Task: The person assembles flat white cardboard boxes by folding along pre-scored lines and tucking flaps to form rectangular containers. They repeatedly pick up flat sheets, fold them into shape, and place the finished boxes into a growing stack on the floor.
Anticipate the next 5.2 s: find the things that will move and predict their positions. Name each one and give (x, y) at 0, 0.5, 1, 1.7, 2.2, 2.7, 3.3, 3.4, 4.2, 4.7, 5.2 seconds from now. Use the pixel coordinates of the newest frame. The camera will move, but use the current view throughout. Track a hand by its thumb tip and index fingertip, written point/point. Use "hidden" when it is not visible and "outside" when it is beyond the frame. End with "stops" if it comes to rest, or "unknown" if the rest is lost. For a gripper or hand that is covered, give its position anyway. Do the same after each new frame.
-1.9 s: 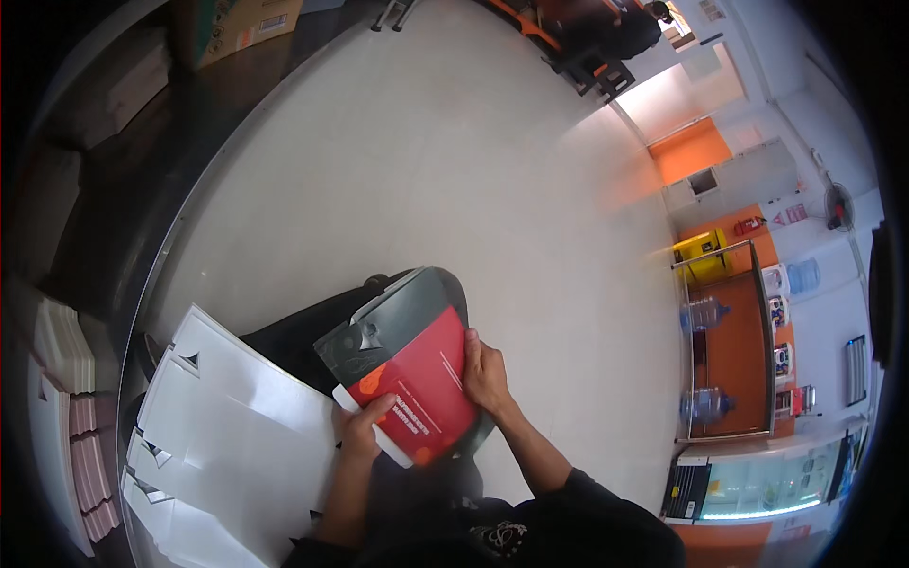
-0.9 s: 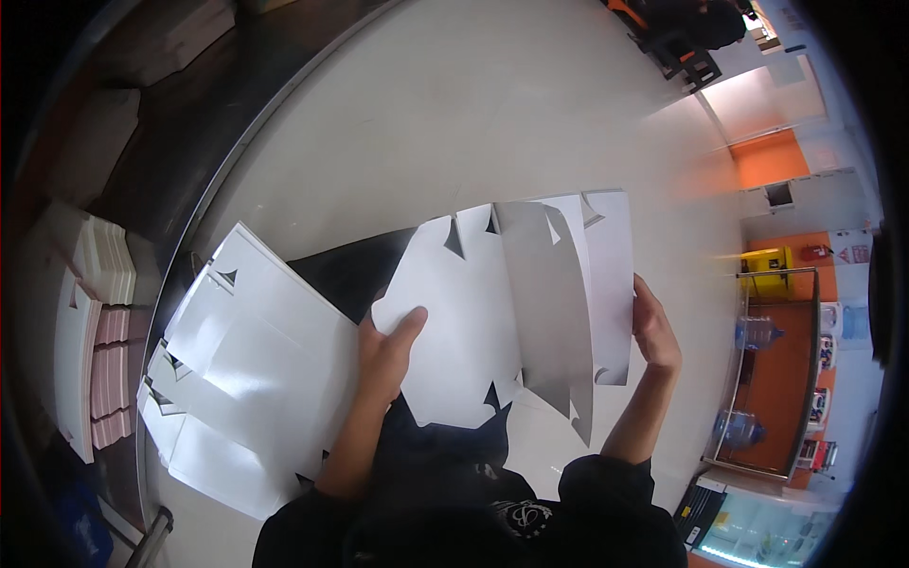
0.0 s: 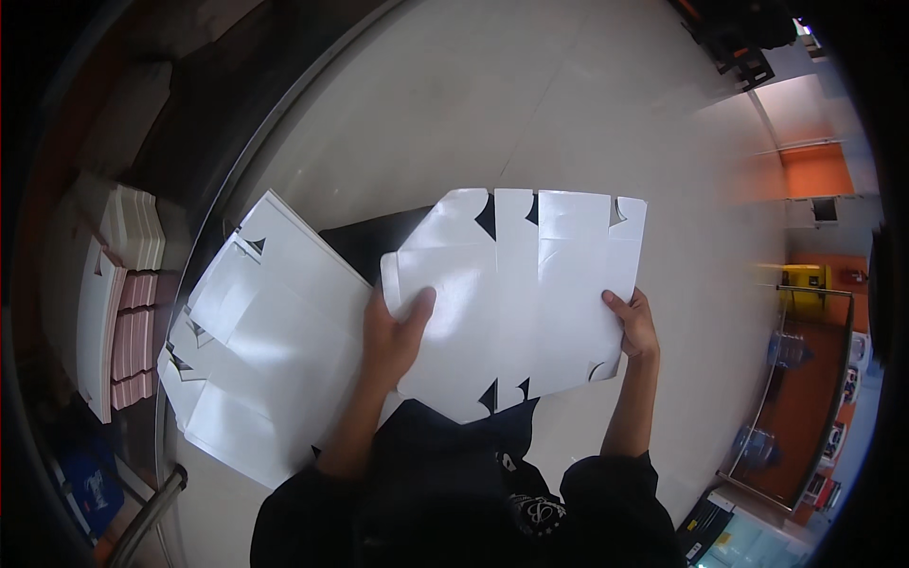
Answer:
stack of white box blanks with red and green print: (514, 298) (509, 299) (520, 296) (527, 284) (522, 294) (523, 244) (512, 268) (515, 269) (510, 276) (503, 285) (508, 284)
stack of flat white box blanks: (273, 341) (273, 341) (300, 350) (200, 186) (241, 109) (241, 121) stops
left hand: (430, 291)/(418, 272) (426, 293)/(407, 268) (210, 439)/(202, 420) (156, 249)/(152, 229) (187, 150)/(186, 148) (287, 301)/(266, 265) (448, 299)/(428, 266) (446, 300)/(422, 261) (417, 255)/(419, 246) (416, 266)/(415, 240) (421, 314)/(401, 281)
right hand: (607, 292)/(607, 283) (602, 319)/(602, 295) (591, 317)/(567, 295) (597, 315)/(578, 294) (589, 322)/(572, 306) (595, 320)/(578, 308) (654, 349)/(623, 319) (630, 323)/(614, 301) (621, 270)/(609, 264) (611, 284)/(599, 278) (594, 318)/(596, 303)

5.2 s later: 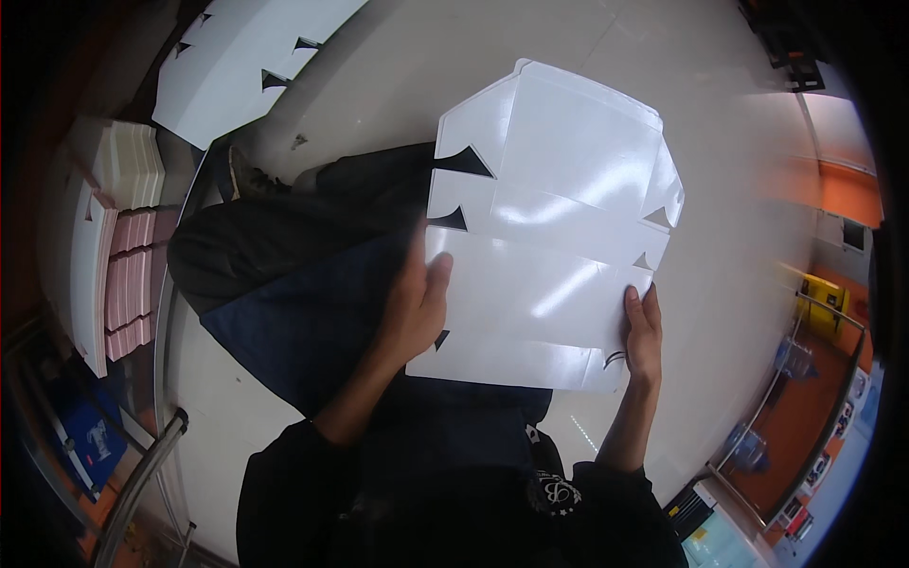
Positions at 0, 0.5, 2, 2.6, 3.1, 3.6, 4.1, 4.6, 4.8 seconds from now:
stack of white box blanks with red and green print: (547, 234) (547, 231) (540, 201) (531, 200) (528, 201) (525, 216) (524, 213) (535, 212) (547, 222)
left hand: (448, 257)/(427, 218) (443, 243)/(436, 218) (490, 270)/(482, 250) (502, 291)/(500, 275) (503, 303)/(501, 284) (474, 274)/(472, 254) (466, 290)/(466, 264) (457, 276)/(453, 266) (452, 265)/(444, 235)
right hand: (632, 286)/(633, 270) (630, 285)/(628, 269) (634, 243)/(635, 232) (631, 240)/(636, 235) (565, 255)/(623, 236) (623, 258)/(612, 269) (618, 263)/(609, 269) (616, 294)/(614, 284) (616, 300)/(610, 292)

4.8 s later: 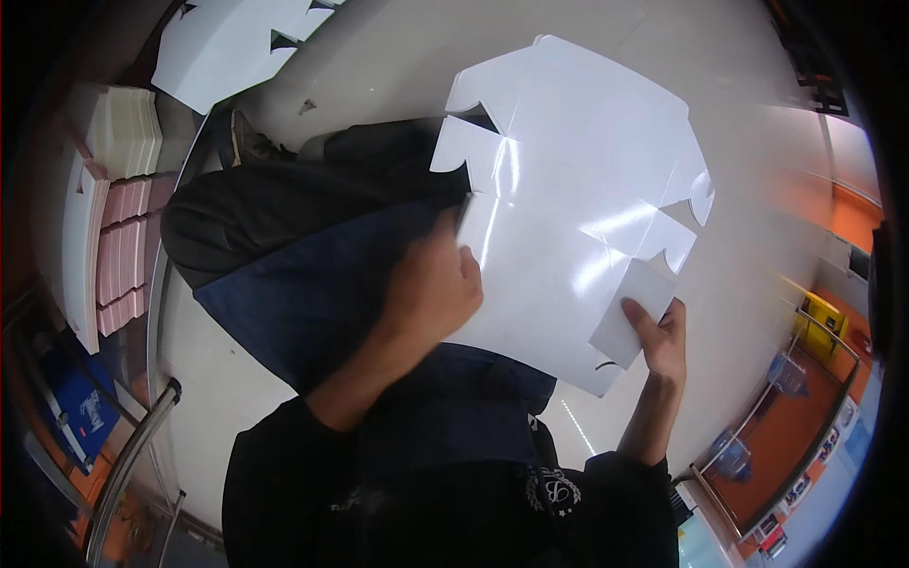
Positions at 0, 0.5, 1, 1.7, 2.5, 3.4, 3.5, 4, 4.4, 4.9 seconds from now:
stack of white box blanks with red and green print: (568, 213) (572, 208) (580, 202) (586, 218) (584, 217) (581, 217) (580, 217) (586, 218) stops
left hand: (466, 249)/(459, 216) (508, 255)/(481, 202) (495, 257)/(495, 237) (497, 244)/(490, 235) (499, 240)/(496, 209) (495, 241)/(495, 193) (496, 241)/(497, 193) (506, 247)/(489, 230) (511, 254)/(497, 209) (498, 221)/(508, 204)
right hand: (629, 301)/(624, 291) (618, 297)/(616, 285) (652, 276)/(687, 251) (480, 323)/(470, 294) (499, 325)/(477, 288) (648, 301)/(640, 294) (646, 300)/(638, 293) (628, 297)/(630, 296) (622, 300)/(624, 301) (628, 299)/(629, 292)

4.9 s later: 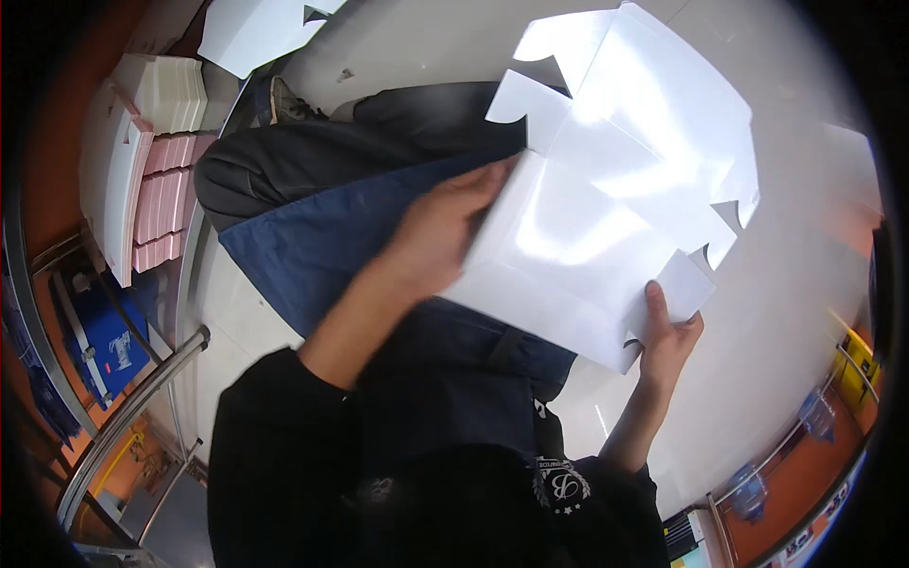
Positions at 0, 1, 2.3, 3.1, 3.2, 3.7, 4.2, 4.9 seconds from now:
stack of white box blanks with red and green print: (614, 192) (574, 170) (543, 135) (524, 140) (539, 137) (533, 137) (602, 149) (625, 171)
left hand: (506, 178)/(525, 166) (495, 257)/(514, 227) (493, 274)/(502, 200) (470, 272)/(497, 211) (476, 271)/(502, 213) (445, 245)/(485, 175) (462, 201)/(502, 172) (470, 219)/(468, 195)
right hand: (657, 285)/(661, 280) (656, 255)/(663, 245) (642, 275)/(653, 271) (571, 300)/(632, 251) (565, 298)/(634, 249) (665, 328)/(665, 304) (699, 255)/(703, 240) (658, 278)/(663, 267)

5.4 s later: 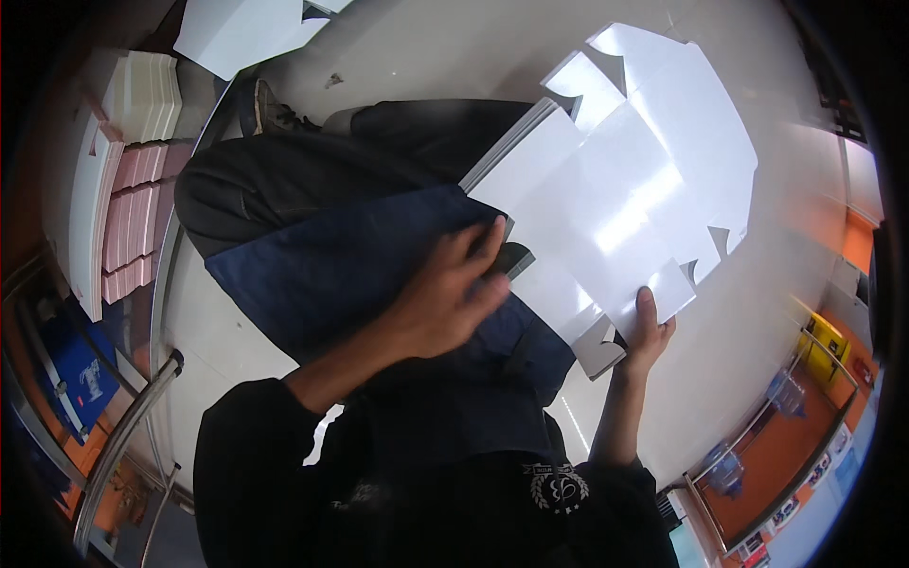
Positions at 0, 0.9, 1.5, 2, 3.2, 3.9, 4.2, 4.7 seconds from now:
stack of white box blanks with red and green print: (625, 199) (612, 191) (612, 158) outside outside outside stops
single white box blank with red and green print: hidden hidden hidden hidden outside outside (458, 45) (477, 82)
left hand: (493, 265)/(498, 224) (506, 237)/(504, 237) (461, 178)/(476, 167) (235, 39)/(225, 50) (239, 23)/(213, 20) outside (413, 8)/outside (587, 177)/(610, 176)
right hand: (644, 289)/(648, 278) (640, 285)/(648, 275) (649, 261)/(660, 242) outside outside unknown

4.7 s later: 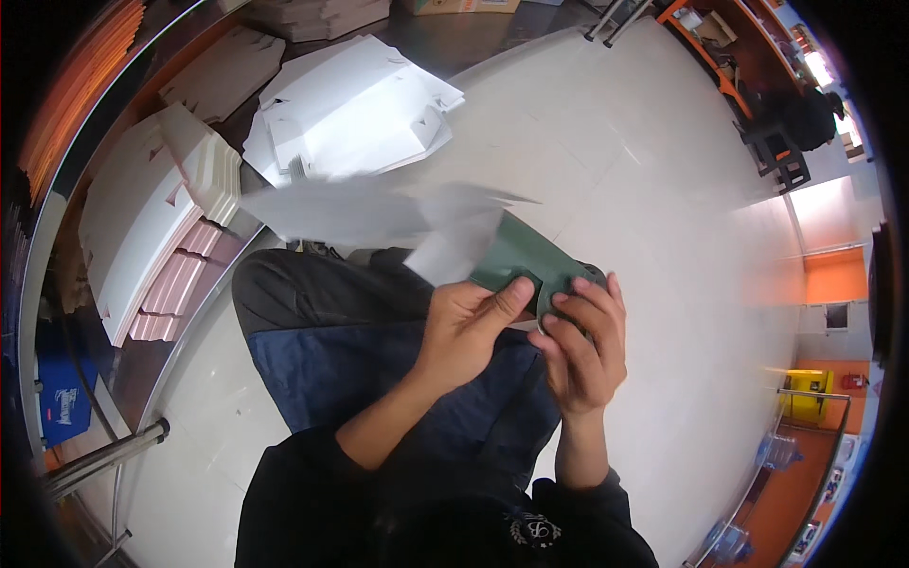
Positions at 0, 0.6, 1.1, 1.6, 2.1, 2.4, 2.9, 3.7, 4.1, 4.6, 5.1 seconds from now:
single white box blank with red and green print: (469, 241) (442, 255) (509, 280) (507, 279) (497, 302) (522, 384) (490, 320) (476, 295) (448, 276) (494, 304) (480, 255)
left hand: (522, 286)/(537, 286) (537, 308)/(543, 289) (475, 335)/(504, 296) (482, 316)/(491, 275) (499, 393)/(494, 373) (487, 383)/(483, 346) (495, 199)/(521, 221) (487, 247)/(479, 208) (487, 252)/(481, 213) (543, 349)/(543, 323) (480, 288)/(487, 271)
right hand: (521, 338)/(550, 320) (532, 304)/(545, 281) (564, 318)/(579, 276) (533, 302)/(541, 289) (559, 315)/(552, 301) (524, 262)/(509, 252) (532, 326)/(545, 180) (556, 342)/(569, 234) (492, 303)/(509, 256) (575, 325)/(587, 284) (592, 285)/(594, 276)

